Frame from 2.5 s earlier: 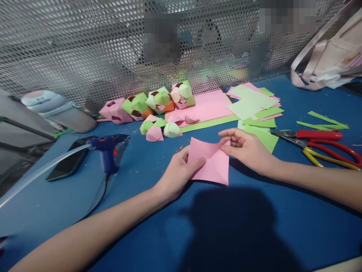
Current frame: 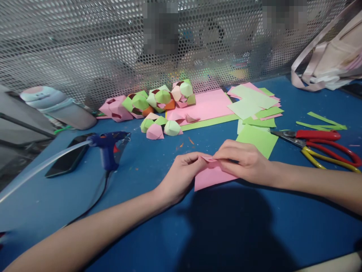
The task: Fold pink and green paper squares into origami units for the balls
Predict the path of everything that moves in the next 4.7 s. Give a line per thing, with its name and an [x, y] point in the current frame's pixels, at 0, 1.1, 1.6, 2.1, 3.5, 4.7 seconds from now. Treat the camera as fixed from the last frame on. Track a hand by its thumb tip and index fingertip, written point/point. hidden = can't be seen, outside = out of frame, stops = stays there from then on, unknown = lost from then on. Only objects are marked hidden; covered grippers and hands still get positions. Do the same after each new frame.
pink paper square: [212, 173] [210, 174] [212, 173] [213, 173] [213, 174] [205, 158]
left hand: [211, 159]/[215, 161] [213, 161]/[214, 163] [214, 162]/[215, 163] [213, 163]/[214, 164] [212, 163]/[212, 165] [200, 155]/[194, 156]
right hand: [222, 161]/[212, 162] [221, 168]/[210, 167] [220, 162]/[216, 164] [217, 162]/[216, 165] [220, 160]/[216, 164] [209, 148]/[210, 148]

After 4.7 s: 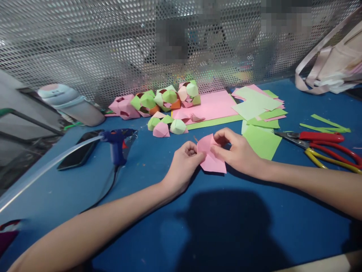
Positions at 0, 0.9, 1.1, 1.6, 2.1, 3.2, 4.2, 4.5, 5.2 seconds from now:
pink paper square: [211, 155] [211, 163] [213, 165] [211, 161] [210, 160] [214, 163] [213, 160] [215, 162] [216, 166]
left hand: [206, 153]/[200, 153] [209, 154]/[210, 153] [212, 154]/[210, 158] [208, 152]/[208, 155] [207, 151]/[207, 152] [210, 153]/[209, 155] [211, 152]/[214, 152] [212, 154]/[215, 153] [215, 157]/[216, 161]
right hand: [215, 145]/[217, 145] [212, 158]/[209, 149] [213, 148]/[211, 150] [216, 150]/[214, 153] [217, 153]/[210, 154] [213, 151]/[207, 152] [215, 148]/[212, 152] [216, 150]/[212, 152] [214, 150]/[213, 154]

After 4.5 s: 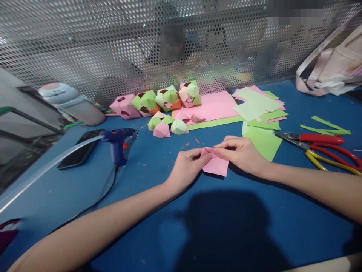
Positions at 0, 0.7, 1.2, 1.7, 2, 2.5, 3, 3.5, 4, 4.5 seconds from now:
pink paper square: [215, 162] [217, 167] [213, 158] [215, 165] [217, 170] [215, 165] [214, 162] [211, 150] [209, 154] [209, 157]
left hand: [213, 154]/[216, 154] [216, 158]/[217, 162] [210, 151]/[211, 159] [214, 154]/[212, 163] [216, 157]/[211, 169] [211, 154]/[214, 161] [210, 153]/[209, 153] [206, 149]/[200, 150] [210, 153]/[205, 153] [211, 154]/[211, 157]
right hand: [217, 151]/[213, 152] [215, 151]/[214, 155] [217, 149]/[218, 156] [214, 154]/[209, 151] [214, 155]/[212, 158] [212, 155]/[208, 152] [214, 151]/[213, 155] [215, 149]/[211, 135] [215, 148]/[214, 142] [216, 156]/[213, 155]

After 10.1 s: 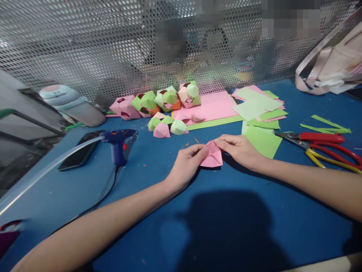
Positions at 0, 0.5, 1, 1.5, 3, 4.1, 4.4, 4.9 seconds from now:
left hand: [210, 149]/[214, 149] [210, 149]/[215, 151] [211, 150]/[216, 152] [213, 152]/[217, 156] [209, 150]/[210, 154] [211, 154]/[209, 155] [210, 153]/[205, 156] [210, 152]/[211, 148]
right hand: [217, 143]/[211, 148] [215, 145]/[211, 149] [215, 146]/[213, 149] [216, 147]/[214, 152] [214, 149]/[213, 154] [215, 152]/[221, 159] [212, 155]/[214, 158] [214, 151]/[214, 160]

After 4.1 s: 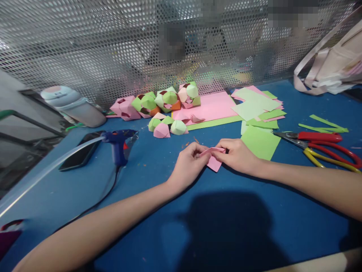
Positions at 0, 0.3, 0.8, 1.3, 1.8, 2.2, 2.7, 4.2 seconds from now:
pink paper square: [213, 159] [211, 159] [211, 159] [211, 157] [212, 159] [212, 156] [212, 158] [187, 140]
pink origami unit: [198, 119] [198, 119] [198, 119] [198, 119] [198, 119] [198, 119] [198, 119] [198, 111]
left hand: [211, 154]/[208, 154] [209, 153]/[204, 155] [210, 151]/[210, 148] [210, 148]/[213, 148] [210, 151]/[212, 154] [210, 151]/[211, 153] [210, 154]/[209, 156] [183, 136]/[188, 133]
right hand: [214, 152]/[220, 159] [212, 154]/[213, 157] [213, 150]/[214, 160] [215, 147]/[214, 156] [213, 150]/[218, 158] [212, 153]/[222, 158] [212, 154]/[221, 160] [200, 113]/[200, 115]

